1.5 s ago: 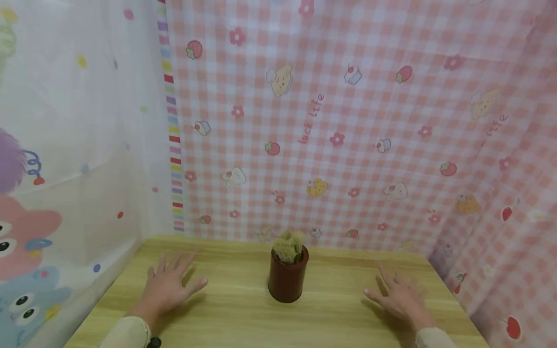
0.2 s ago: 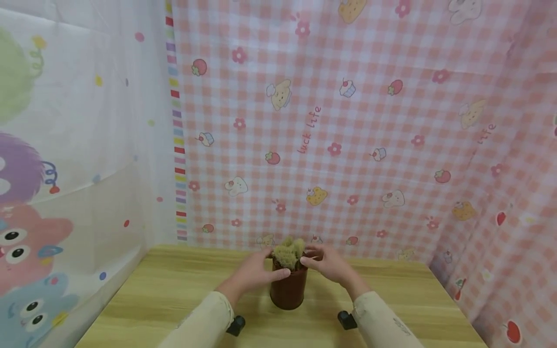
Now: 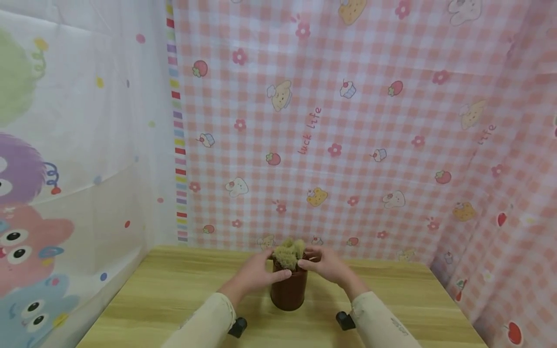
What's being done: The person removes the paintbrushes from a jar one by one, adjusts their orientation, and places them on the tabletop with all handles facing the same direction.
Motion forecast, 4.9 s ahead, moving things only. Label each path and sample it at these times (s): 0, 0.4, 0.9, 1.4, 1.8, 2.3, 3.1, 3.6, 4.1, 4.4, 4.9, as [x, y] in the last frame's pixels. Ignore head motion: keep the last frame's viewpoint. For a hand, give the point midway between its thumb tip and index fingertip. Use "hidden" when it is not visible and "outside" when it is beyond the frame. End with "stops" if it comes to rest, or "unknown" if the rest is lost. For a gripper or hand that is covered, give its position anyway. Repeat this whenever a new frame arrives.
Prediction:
yellow-handled paintbrush: hidden hidden [298, 247] [300, 249] [300, 248] [300, 247] [312, 238] [321, 233] [330, 233] [336, 237] [341, 244]
right hand: [298, 251] [295, 254] [293, 255] [294, 247] [296, 238] [298, 226] [318, 212] [332, 211] [344, 215] [350, 221] [355, 228]

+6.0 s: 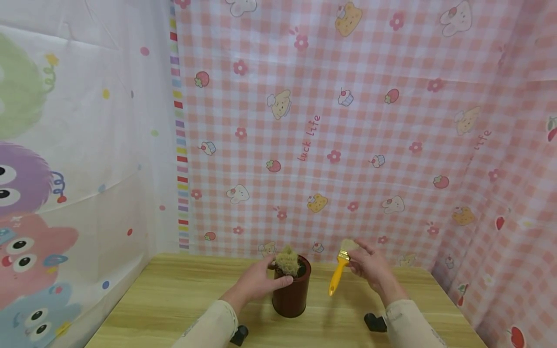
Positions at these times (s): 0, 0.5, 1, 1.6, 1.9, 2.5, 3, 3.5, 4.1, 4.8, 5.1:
yellow-handled paintbrush: [341, 265] [335, 272] [329, 277] [325, 288] [324, 294] [321, 303] [320, 309] [319, 313] [317, 316] [318, 321] [319, 322]
right hand: [347, 243] [338, 246] [332, 249] [325, 257] [323, 262] [319, 272] [318, 277] [316, 280] [315, 284] [315, 291] [314, 292]

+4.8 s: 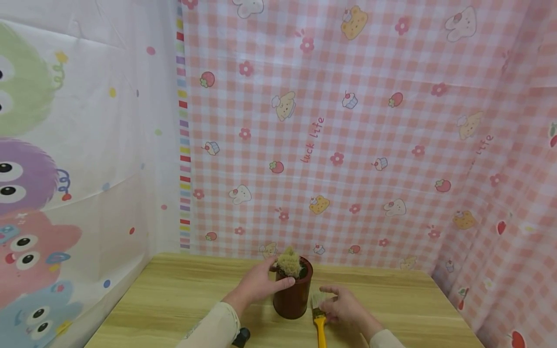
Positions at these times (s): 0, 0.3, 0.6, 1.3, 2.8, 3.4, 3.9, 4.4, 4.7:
right hand: [316, 292] [315, 294] [315, 294] [317, 296] [324, 279] [324, 267] [322, 258] [313, 254] [306, 256]

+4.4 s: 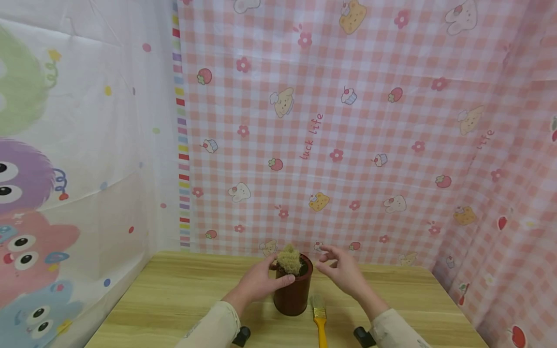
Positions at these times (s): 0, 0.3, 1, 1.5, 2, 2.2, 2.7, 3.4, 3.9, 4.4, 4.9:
yellow-handled paintbrush: hidden hidden hidden hidden [292, 256] [291, 256] [295, 255] [301, 251] [306, 246] [318, 245] [328, 245]
right hand: [313, 251] [305, 254] [292, 257] [290, 253] [290, 250] [290, 247] [293, 239] [304, 229] [315, 224] [332, 222] [341, 227]

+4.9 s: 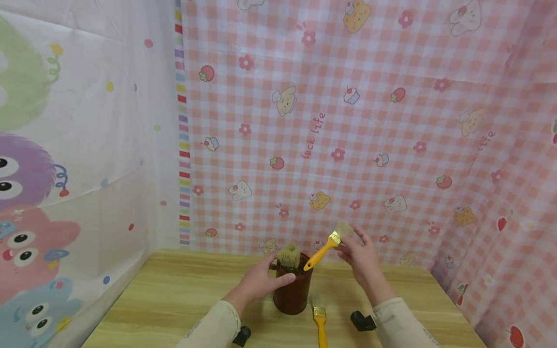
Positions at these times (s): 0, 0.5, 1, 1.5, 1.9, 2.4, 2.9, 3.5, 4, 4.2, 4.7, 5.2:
yellow-handled paintbrush: [329, 245] [337, 265] [339, 278] [338, 295] [338, 304] [336, 316] [335, 321] stops
right hand: [342, 227] [338, 239] [337, 249] [335, 263] [334, 272] [332, 285] [330, 292] [332, 294] [333, 283] [333, 278] [331, 266] [326, 256]

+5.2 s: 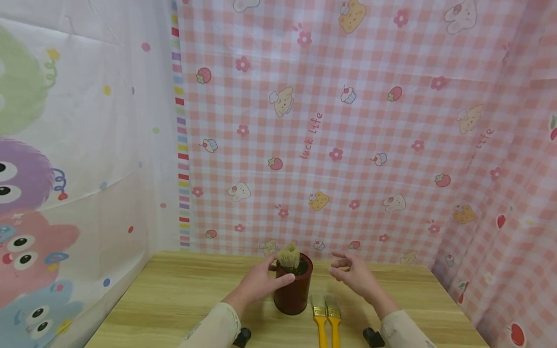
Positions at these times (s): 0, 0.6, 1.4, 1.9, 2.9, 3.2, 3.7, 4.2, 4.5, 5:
yellow-handled paintbrush: hidden hidden hidden hidden [294, 257] [299, 255] [303, 252] [307, 249] [312, 247] [317, 249]
right hand: [326, 256] [312, 251] [293, 251] [291, 253] [289, 246] [294, 237] [299, 230] [308, 224] [316, 222] [326, 226]

